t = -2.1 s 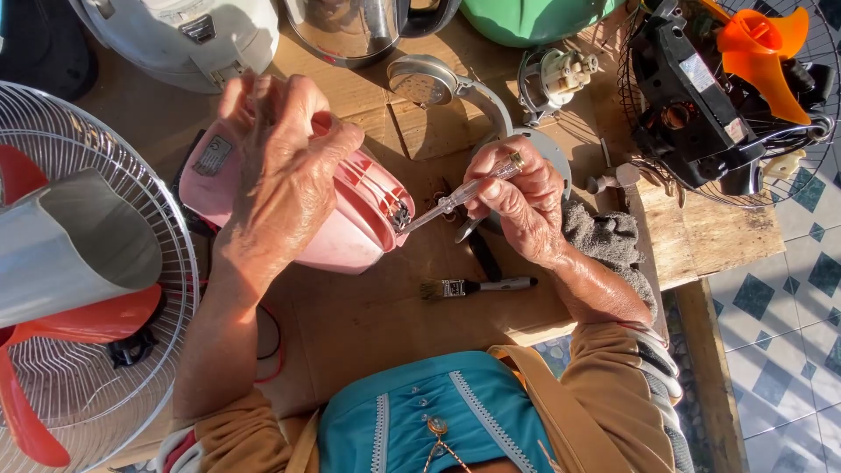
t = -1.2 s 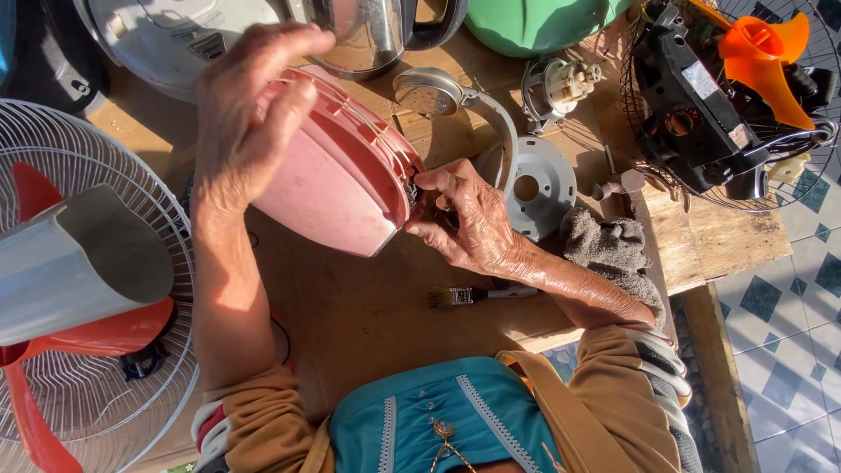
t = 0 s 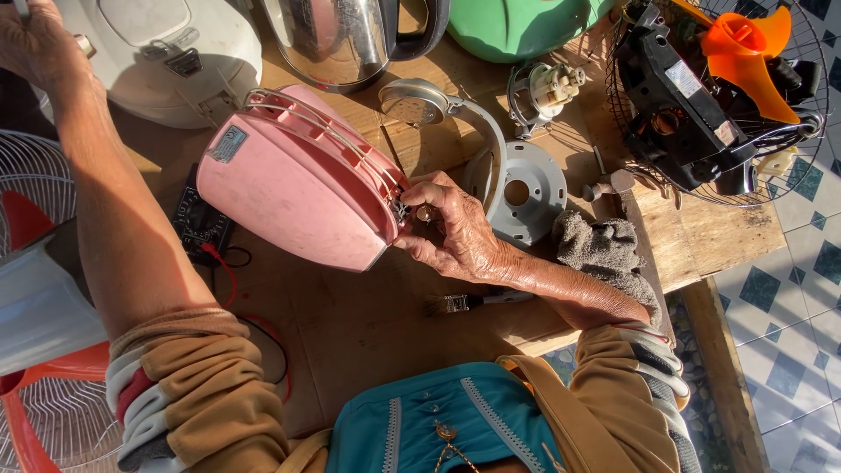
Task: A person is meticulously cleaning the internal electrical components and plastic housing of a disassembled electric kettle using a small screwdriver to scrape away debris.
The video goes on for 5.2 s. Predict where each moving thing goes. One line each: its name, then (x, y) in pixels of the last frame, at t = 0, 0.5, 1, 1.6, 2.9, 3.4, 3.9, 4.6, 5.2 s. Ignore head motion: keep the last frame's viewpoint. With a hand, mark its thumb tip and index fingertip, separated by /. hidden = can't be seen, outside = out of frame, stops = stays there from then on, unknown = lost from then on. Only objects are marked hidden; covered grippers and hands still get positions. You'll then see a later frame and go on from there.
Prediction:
pink plastic appliance housing: (302, 179) (309, 176) (310, 173) (311, 169) (273, 148) (286, 159) stops
small clear-handled screwdriver: (420, 213) (427, 211) (427, 207) (426, 216) (429, 222) (449, 202) (426, 210) (415, 249) (404, 233)
right hand: (403, 244)/(409, 197) (404, 239)/(412, 194) (407, 232)/(417, 189) (399, 236)/(417, 188) (441, 252)/(429, 229) (466, 206)/(462, 190) (445, 217)/(439, 199) (411, 275)/(442, 251) (412, 243)/(422, 226)

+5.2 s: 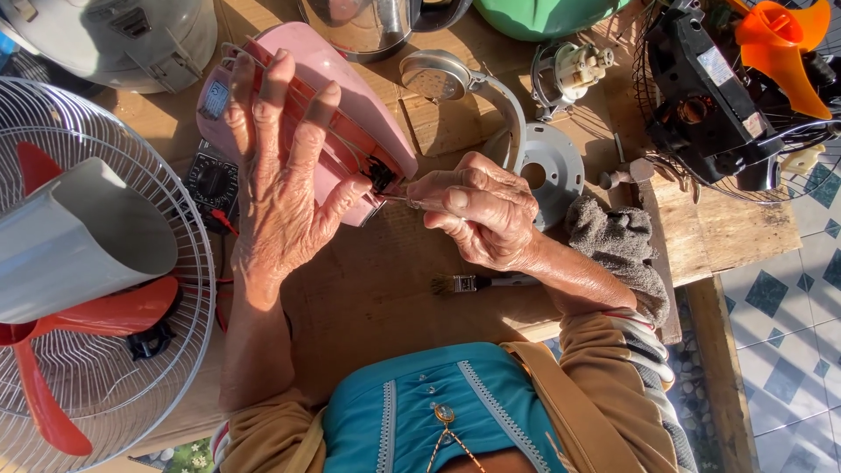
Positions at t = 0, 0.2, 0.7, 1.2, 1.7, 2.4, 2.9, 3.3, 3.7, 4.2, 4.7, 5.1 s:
small clear-handled screwdriver: (423, 205) (415, 202) (402, 204) (394, 201) (386, 201) (390, 202) (399, 206) (396, 207) (416, 213) (409, 209) (404, 217) (412, 195)
right hand: (429, 216)/(443, 198) (440, 220)/(427, 202) (439, 224)/(421, 218) (476, 246)/(405, 223) (432, 230)/(407, 225) (399, 232)/(400, 203) (431, 225)/(410, 215) (407, 247)/(392, 217) (410, 243)/(462, 206) (430, 228)/(412, 213) (411, 240)/(399, 210) (419, 210)/(428, 195)

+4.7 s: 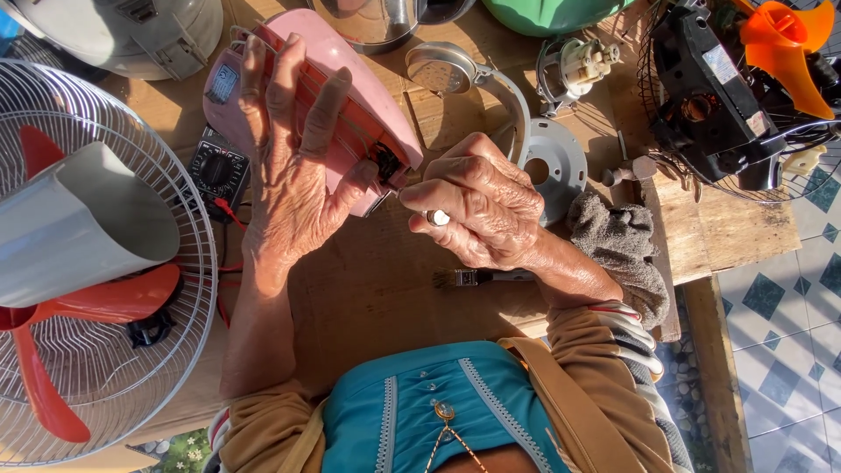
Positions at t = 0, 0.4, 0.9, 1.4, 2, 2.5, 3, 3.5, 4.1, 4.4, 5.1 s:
small clear-handled screwdriver: (410, 201) (418, 180) (414, 191) (416, 204) (414, 213) (396, 209) (408, 207) (406, 216) (412, 215) (403, 215) (415, 210)
left hand: (381, 177)/(346, 79) (374, 169)/(345, 76) (373, 160)/(341, 75) (373, 164)/(345, 78) (381, 158)/(343, 82) (384, 156)/(347, 79) (401, 162)/(346, 80) (377, 163)/(344, 80) (389, 162)/(346, 77) (388, 164)/(343, 80) (406, 162)/(346, 82)
right hand: (417, 224)/(405, 194) (424, 195)/(433, 181) (439, 200)/(442, 185) (429, 226)/(448, 210) (410, 244)/(439, 223) (429, 238)/(409, 228) (431, 231)/(413, 225) (398, 242)/(404, 229) (429, 238)/(444, 227) (434, 236)/(431, 228) (433, 234)/(429, 228)

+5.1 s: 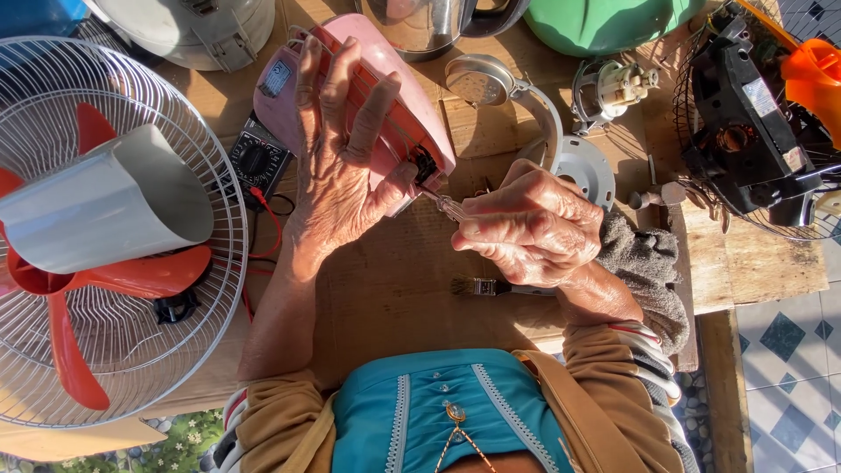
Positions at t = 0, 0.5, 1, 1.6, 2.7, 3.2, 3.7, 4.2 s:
small clear-handled screwdriver: (453, 210) (456, 189) (449, 187) (466, 187) (437, 224) (434, 218) (455, 192) (451, 191)
left hand: (443, 165)/(395, 84) (412, 164)/(393, 79) (410, 160)/(393, 83) (415, 160)/(394, 82) (413, 162)/(391, 84) (418, 162)/(395, 83) (432, 161)/(394, 83) (416, 164)/(394, 80)
right hand: (469, 236)/(466, 230) (460, 204)/(473, 176) (454, 200)/(463, 174) (483, 203)/(482, 179) (423, 262)/(423, 259) (456, 243)/(448, 223) (448, 217)/(473, 201) (483, 214)/(464, 198)

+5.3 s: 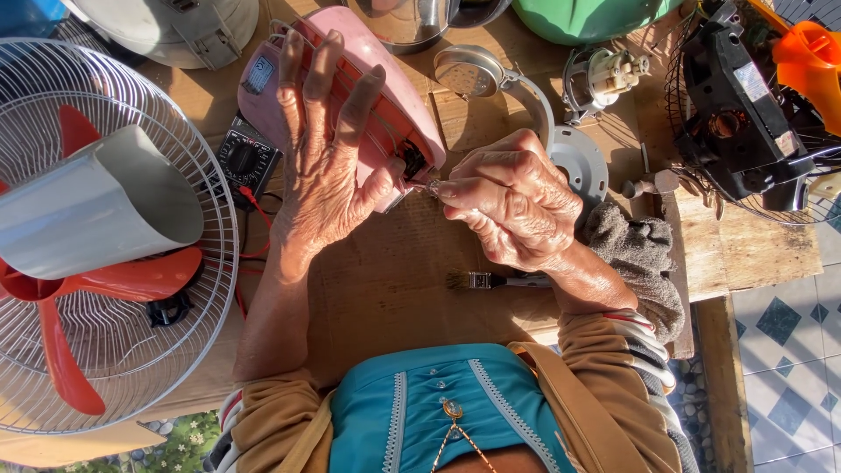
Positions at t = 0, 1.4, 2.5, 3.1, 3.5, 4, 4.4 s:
small clear-handled screwdriver: (440, 189) (457, 179) (452, 191) (441, 204) (448, 204) (450, 194) (441, 187)
left hand: (404, 160)/(379, 73) (402, 153)/(377, 75) (325, 127)/(322, 59) (325, 108)/(328, 57) (330, 128)/(326, 59) (328, 119)/(325, 55) (314, 110)/(332, 56)
right hand: (465, 209)/(445, 191) (477, 194)/(487, 166) (453, 209)/(488, 184) (441, 226)/(447, 209) (468, 215)/(467, 199) (448, 215)/(479, 187) (475, 201)/(460, 192)

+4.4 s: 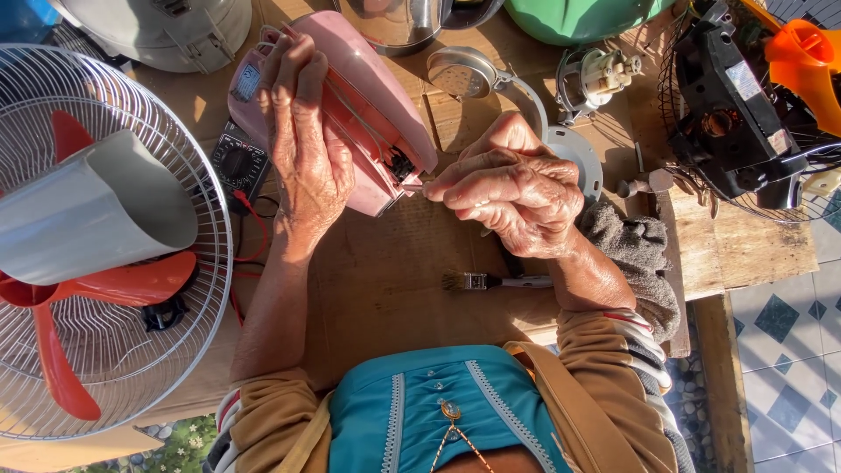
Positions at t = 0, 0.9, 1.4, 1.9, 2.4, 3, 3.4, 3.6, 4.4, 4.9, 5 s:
small clear-handled screwdriver: (434, 189) (434, 190) (436, 191) (431, 209) (422, 207) (434, 215) (415, 208) (422, 215) (419, 233) (426, 213) (424, 207)
left hand: (307, 113)/(324, 59) (325, 130)/(321, 60) (309, 115)/(323, 60) (319, 111)/(321, 60) (317, 111)/(320, 59) (325, 113)/(321, 61) (314, 123)/(314, 66) (321, 150)/(306, 73) (303, 126)/(303, 72) (325, 148)/(312, 70) (323, 142)/(313, 69)
right hand: (468, 203)/(453, 195) (489, 209)/(451, 202) (472, 206)/(453, 192) (434, 235)/(444, 207) (447, 240)/(424, 218) (432, 238)/(454, 222) (451, 236)/(432, 231) (424, 235)/(432, 224) (415, 256)/(419, 254) (456, 235)/(452, 227) (463, 227)/(444, 215)

